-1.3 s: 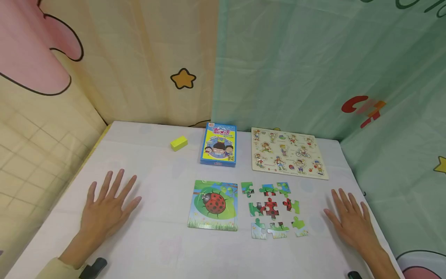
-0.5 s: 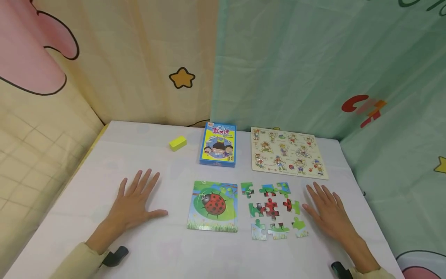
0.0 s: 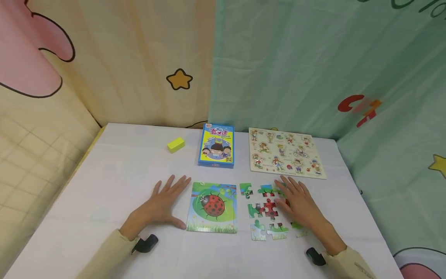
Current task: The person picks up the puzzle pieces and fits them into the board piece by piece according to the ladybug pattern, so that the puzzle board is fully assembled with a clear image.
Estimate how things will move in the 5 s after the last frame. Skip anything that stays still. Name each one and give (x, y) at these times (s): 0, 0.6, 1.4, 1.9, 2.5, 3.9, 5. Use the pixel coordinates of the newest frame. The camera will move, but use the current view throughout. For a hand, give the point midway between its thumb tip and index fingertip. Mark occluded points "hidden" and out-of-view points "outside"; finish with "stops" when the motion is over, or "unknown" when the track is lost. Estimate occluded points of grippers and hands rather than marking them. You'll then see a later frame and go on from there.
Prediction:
green corner puzzle piece: (246, 190) (246, 190) (246, 190) (247, 190) (233, 190) (202, 190) (202, 189)
right hand: (274, 193) (252, 192) (247, 193) (249, 193) (234, 193) (207, 196) (204, 197)

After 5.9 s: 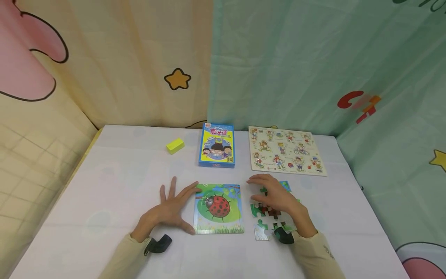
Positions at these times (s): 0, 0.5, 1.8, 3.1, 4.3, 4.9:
blue and green edge puzzle piece: (265, 191) (265, 191) (263, 186) (222, 191) (219, 191) (218, 190)
right hand: (248, 192) (263, 190) (264, 191) (220, 198) stops

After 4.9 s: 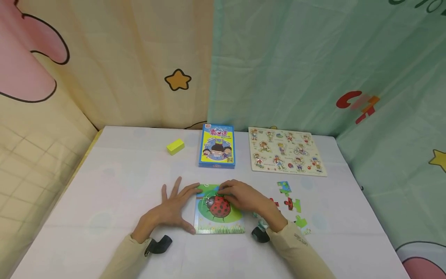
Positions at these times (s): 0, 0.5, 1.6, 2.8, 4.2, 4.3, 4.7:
blue corner puzzle piece: (284, 187) (284, 187) (284, 187) (284, 187) (245, 193) (243, 192) (236, 191)
right hand: (219, 198) (229, 192) (274, 187) (286, 189) (248, 197) (246, 197) (238, 195)

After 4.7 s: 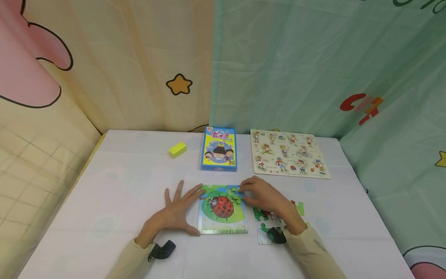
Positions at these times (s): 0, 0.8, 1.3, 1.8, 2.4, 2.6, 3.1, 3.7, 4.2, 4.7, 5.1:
green ladybug-head puzzle piece: (260, 214) (260, 214) (260, 214) (260, 214) (260, 214) (260, 214) (260, 214) (260, 213) (259, 212) (256, 208) (249, 207)
right hand: (240, 198) (235, 196) (234, 195) (235, 196) (246, 201) (255, 206) (262, 214) (262, 215) (262, 216) (259, 213) (253, 210)

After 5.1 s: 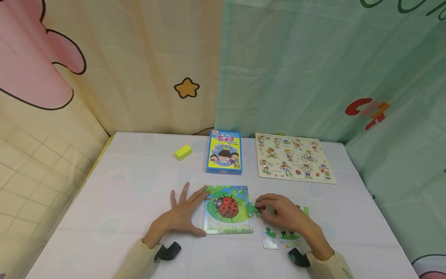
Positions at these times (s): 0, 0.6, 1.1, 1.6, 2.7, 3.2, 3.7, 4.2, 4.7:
green ladybug-head puzzle piece: (254, 209) (242, 206) (226, 205) (214, 208) stops
right hand: (258, 213) (245, 212) (229, 212) (216, 212) (216, 212) (220, 213) (244, 216) (260, 224) (266, 233)

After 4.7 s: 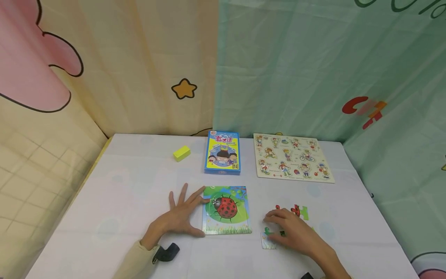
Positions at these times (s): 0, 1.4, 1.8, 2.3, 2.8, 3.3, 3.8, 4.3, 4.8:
pale grass corner puzzle piece: (268, 239) (257, 227) (238, 218) (230, 210) (239, 218) (265, 235) stops
right hand: (265, 233) (253, 233) (236, 224) (227, 215) (236, 221) (262, 240) (265, 239) (278, 220) (282, 219)

